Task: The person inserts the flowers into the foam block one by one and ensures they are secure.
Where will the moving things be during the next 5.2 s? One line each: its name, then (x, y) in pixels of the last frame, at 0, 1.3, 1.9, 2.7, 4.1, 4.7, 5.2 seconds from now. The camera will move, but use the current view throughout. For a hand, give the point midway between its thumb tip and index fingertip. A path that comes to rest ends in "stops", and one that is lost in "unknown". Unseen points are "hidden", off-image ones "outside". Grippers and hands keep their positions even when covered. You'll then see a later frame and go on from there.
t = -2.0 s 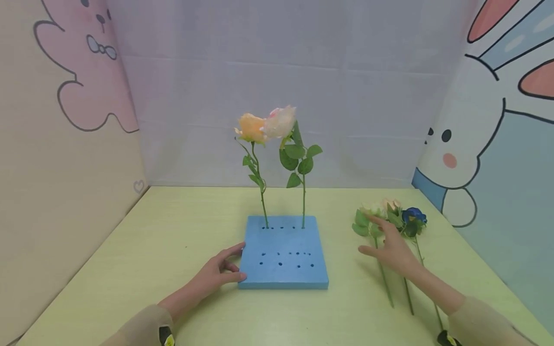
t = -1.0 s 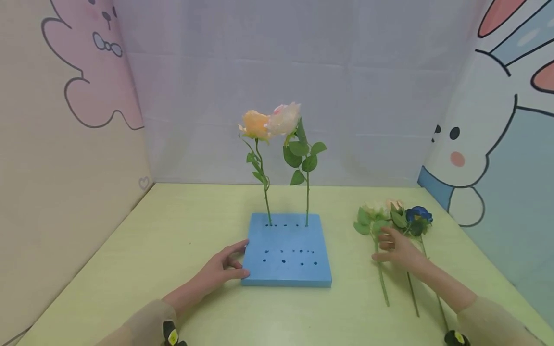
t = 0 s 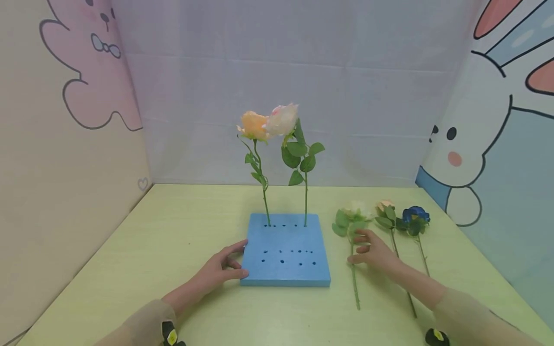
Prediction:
cream-white rose: (352, 237) (333, 240) (334, 237) (343, 220) (302, 190) (289, 190) (280, 190)
right hand: (351, 244) (335, 249) (336, 248) (338, 240) (293, 220) (278, 219) (272, 218)

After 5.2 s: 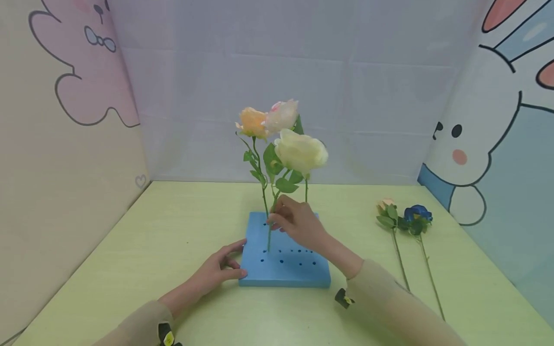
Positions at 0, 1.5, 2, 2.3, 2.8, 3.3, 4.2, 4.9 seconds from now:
cream-white rose: (280, 189) (268, 191) stops
right hand: (271, 218) (262, 223) (262, 224) (261, 225) stops

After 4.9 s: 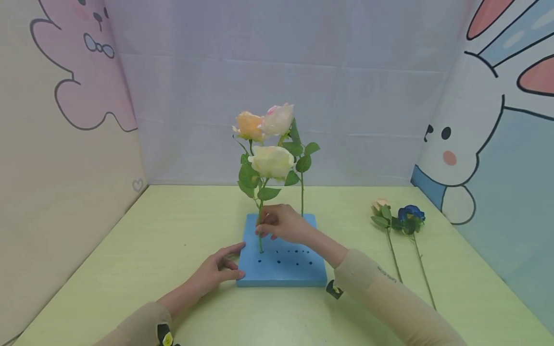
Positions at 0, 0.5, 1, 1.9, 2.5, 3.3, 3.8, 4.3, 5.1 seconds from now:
right hand: (257, 230) (257, 230) (256, 232) (263, 230) (277, 228) (300, 227) (318, 230) (334, 237) (362, 245)

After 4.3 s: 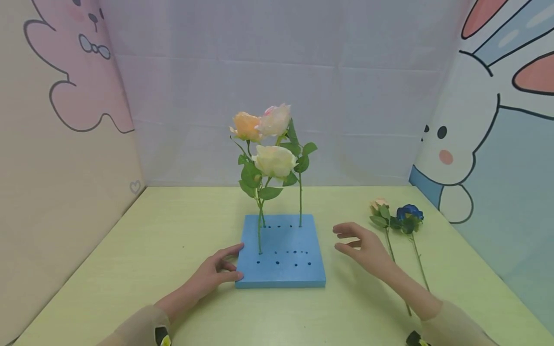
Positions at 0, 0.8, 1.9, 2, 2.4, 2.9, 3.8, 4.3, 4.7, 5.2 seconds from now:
peach rosebud with dark leaves: (388, 237) (388, 237) (388, 237) (388, 237) (383, 238) (380, 235) (373, 226) (375, 215) (376, 211) (378, 203)
blue rose: (414, 239) (414, 239) (414, 239) (414, 239) (414, 239) (405, 234) (384, 224) (366, 220) (357, 219) (359, 219)
right hand: (333, 237) (361, 245) (385, 245) (385, 245) (384, 247) (379, 243) (372, 233) (375, 224) (376, 219) (378, 215)

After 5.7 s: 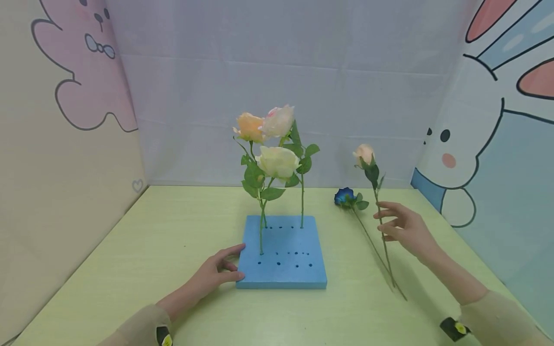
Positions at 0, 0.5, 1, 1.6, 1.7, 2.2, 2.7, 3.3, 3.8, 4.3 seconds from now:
peach rosebud with dark leaves: (377, 199) (369, 190) (362, 180) (350, 168) (346, 168) (328, 176) (309, 180) (295, 182) (294, 184) (293, 186)
right hand: (376, 214) (368, 210) (357, 203) (341, 196) (337, 197) (318, 205) (301, 208) (289, 205) (288, 208) (286, 211)

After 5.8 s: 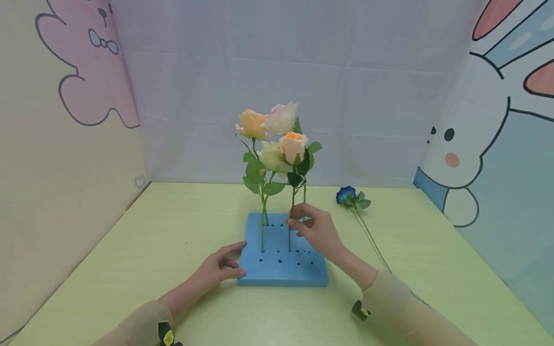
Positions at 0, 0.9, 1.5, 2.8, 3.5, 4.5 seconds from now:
right hand: (286, 220) (287, 221) (286, 222) (300, 229) (322, 220) (347, 219)

